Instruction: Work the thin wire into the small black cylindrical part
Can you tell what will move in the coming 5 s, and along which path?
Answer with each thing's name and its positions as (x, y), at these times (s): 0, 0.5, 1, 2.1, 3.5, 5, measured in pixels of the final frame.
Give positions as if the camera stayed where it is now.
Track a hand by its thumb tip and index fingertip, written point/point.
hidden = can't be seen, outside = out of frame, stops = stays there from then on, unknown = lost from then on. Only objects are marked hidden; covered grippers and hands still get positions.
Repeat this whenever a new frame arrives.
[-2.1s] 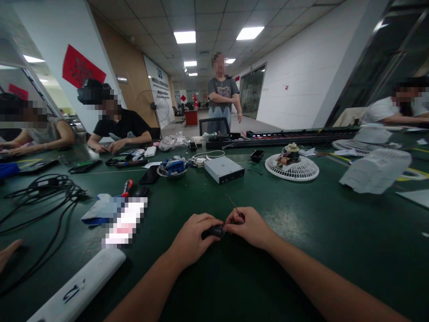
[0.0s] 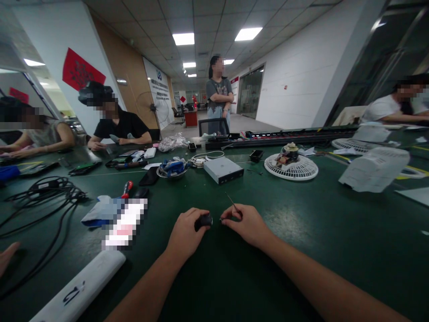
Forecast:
black cylindrical part: (204, 221) (212, 231) (212, 230) (205, 222) (200, 219) (211, 228)
small screwdriver with thin wire-like shaft: (235, 207) (232, 213) (229, 212) (229, 217) (224, 229) (230, 212)
small round end cap: (221, 220) hidden hidden (212, 221) hidden (220, 227)
left hand: (206, 227)/(210, 214) (216, 238)/(222, 225) (215, 237)/(221, 224) (208, 229)/(212, 215) (203, 223)/(205, 210) (217, 235)/(221, 221)
right hand: (224, 222)/(237, 222) (225, 228)/(238, 225) (221, 228)/(231, 226) (231, 217)/(228, 219) (223, 236)/(221, 233) (220, 227)/(225, 222)

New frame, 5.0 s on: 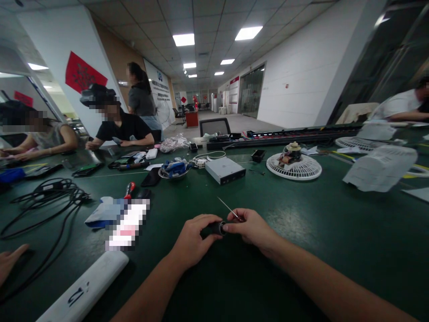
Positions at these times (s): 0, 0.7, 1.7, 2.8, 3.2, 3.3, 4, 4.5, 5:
black cylindrical part: (213, 229) (213, 227) (200, 215) (212, 225) (208, 223) (207, 223) (211, 227) (214, 231) (213, 231)
small round end cap: (223, 228) hidden (206, 213) hidden hidden (225, 232) (223, 226) (224, 229) (223, 231)
left hand: (220, 236)/(223, 222) (219, 235)/(224, 221) (205, 221)/(205, 210) (209, 230)/(219, 219) (208, 227)/(215, 216) (208, 227)/(213, 214) (214, 234)/(219, 218) (218, 237)/(224, 224) (219, 239)/(224, 226)
right hand: (223, 228)/(227, 223) (225, 227)/(225, 227) (231, 218)/(226, 217) (231, 217)/(236, 219) (226, 228)/(237, 228) (227, 230)/(238, 229) (225, 225)/(239, 223) (225, 227)/(238, 227) (222, 232)/(237, 227)

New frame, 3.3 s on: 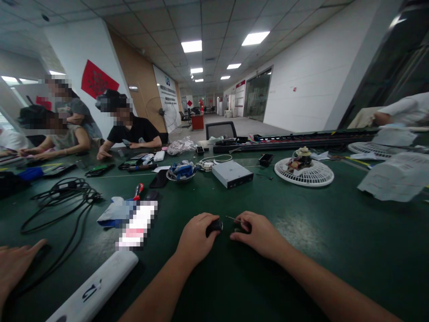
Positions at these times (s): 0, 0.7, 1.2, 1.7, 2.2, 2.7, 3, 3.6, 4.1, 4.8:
black cylindrical part: (215, 226) (219, 231) (222, 235) (221, 235) (223, 236) (210, 222) (213, 226) (215, 226) (213, 222) (222, 236)
small screwdriver with thin wire-like shaft: (239, 221) (246, 211) (241, 219) (242, 218) (240, 219) (239, 219) (241, 222) (242, 224) (237, 218) (244, 217)
small round end cap: (233, 236) (232, 230) (233, 234) (232, 236) (232, 237) (217, 220) (222, 225) (231, 233) (230, 230) (231, 235)
left hand: (216, 231)/(221, 218) (222, 237)/(227, 222) (226, 241)/(233, 229) (227, 243)/(233, 230) (229, 242)/(234, 229) (215, 227)/(215, 215) (217, 230)/(220, 220) (217, 231)/(223, 221) (216, 227)/(218, 215) (225, 241)/(233, 231)
right hand: (235, 235)/(247, 234) (234, 230)/(248, 228) (233, 232)/(247, 232) (231, 237)/(246, 232) (232, 236)/(243, 234) (242, 221)/(240, 222) (243, 223)/(240, 225) (242, 224)/(241, 228) (233, 234)/(241, 233) (233, 232)/(243, 231)

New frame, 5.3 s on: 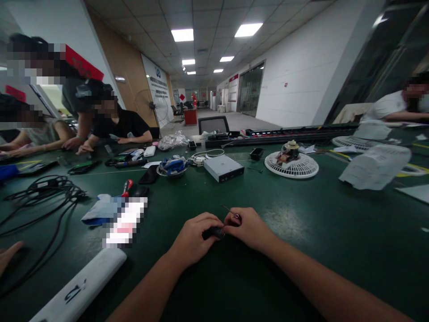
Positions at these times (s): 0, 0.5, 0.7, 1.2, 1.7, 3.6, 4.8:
black cylindrical part: (214, 232) (213, 228) (203, 215) (205, 219) (203, 217) (196, 211) (217, 218)
small screwdriver with thin wire-like shaft: (234, 214) (231, 212) (230, 206) (229, 216) (232, 205) hidden (243, 208)
small round end cap: (216, 221) (212, 216) (209, 214) (212, 218) hidden (201, 207) (224, 217)
left hand: (218, 236)/(225, 228) (216, 232)/(222, 220) (206, 220)/(209, 209) (207, 224)/(212, 212) (206, 222)/(210, 210) (237, 170)/(235, 152) (220, 223)/(219, 215)
right hand: (225, 228)/(232, 229) (223, 223)/(233, 226) (232, 209)/(230, 212) (229, 215)/(227, 218) (233, 206)/(235, 212) unknown

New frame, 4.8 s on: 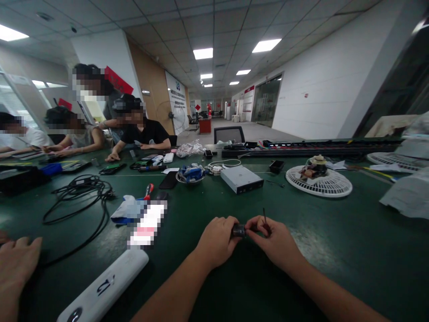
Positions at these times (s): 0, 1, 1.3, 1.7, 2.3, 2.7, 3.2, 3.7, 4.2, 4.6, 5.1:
black cylindrical part: (238, 231) (237, 236) (236, 236) (221, 216) (228, 225) (228, 225) (222, 219) (227, 224) (234, 232) (235, 231) (239, 237)
small screwdriver with thin wire-like shaft: (266, 224) (259, 223) (257, 227) (252, 217) (253, 219) (251, 223) (258, 213) (260, 214) (259, 219) (260, 220) (260, 224)
small round end cap: (244, 231) (242, 236) (241, 236) (225, 214) (233, 224) (240, 227) (240, 227) (242, 229) (243, 232) (242, 230) (246, 238)
left hand: (240, 237)/(238, 228) (237, 244)/(242, 233) (236, 242)/(242, 233) (225, 221)/(224, 213) (227, 229)/(232, 223) (228, 229)/(233, 219) (223, 222)/(223, 212) (228, 229)/(230, 220) (235, 239)/(239, 229) (237, 240)/(239, 228) (239, 244)/(245, 234)
right hand: (250, 230)/(266, 235) (246, 236)/(259, 238) (245, 234)/(259, 240) (254, 221)/(250, 222) (257, 222)/(248, 220) (254, 223)/(248, 224) (249, 223)/(256, 227) (252, 220)/(261, 227) (249, 231)/(260, 232) (248, 231)/(256, 233) (248, 235)/(262, 236)

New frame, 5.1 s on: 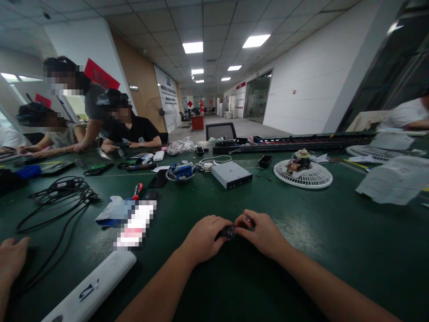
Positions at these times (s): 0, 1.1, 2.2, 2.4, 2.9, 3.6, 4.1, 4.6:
black cylindrical part: (227, 232) (226, 228) (216, 222) (215, 221) (216, 223) (211, 215) (210, 214) (213, 216)
small screwdriver with thin wire-like shaft: (247, 217) (237, 218) (240, 218) (240, 223) (240, 224) (245, 213) (237, 224) (240, 218)
small round end cap: (233, 232) (232, 227) (222, 221) (221, 221) (223, 222) (227, 229) (230, 230) (231, 231)
left hand: (228, 238)/(234, 228) (226, 234)/(231, 222) (217, 227)/(223, 216) (217, 226)/(222, 215) (218, 228)/(224, 216) (213, 220)/(216, 208) (214, 217)/(214, 203) (217, 219)/(215, 207)
right hand: (236, 229)/(249, 229) (236, 221)/(238, 227) (242, 220)/(236, 222) (241, 221)/(236, 223) (241, 223)/(235, 226) (237, 220)/(247, 230) (237, 231)/(233, 236) (238, 230)/(248, 233)

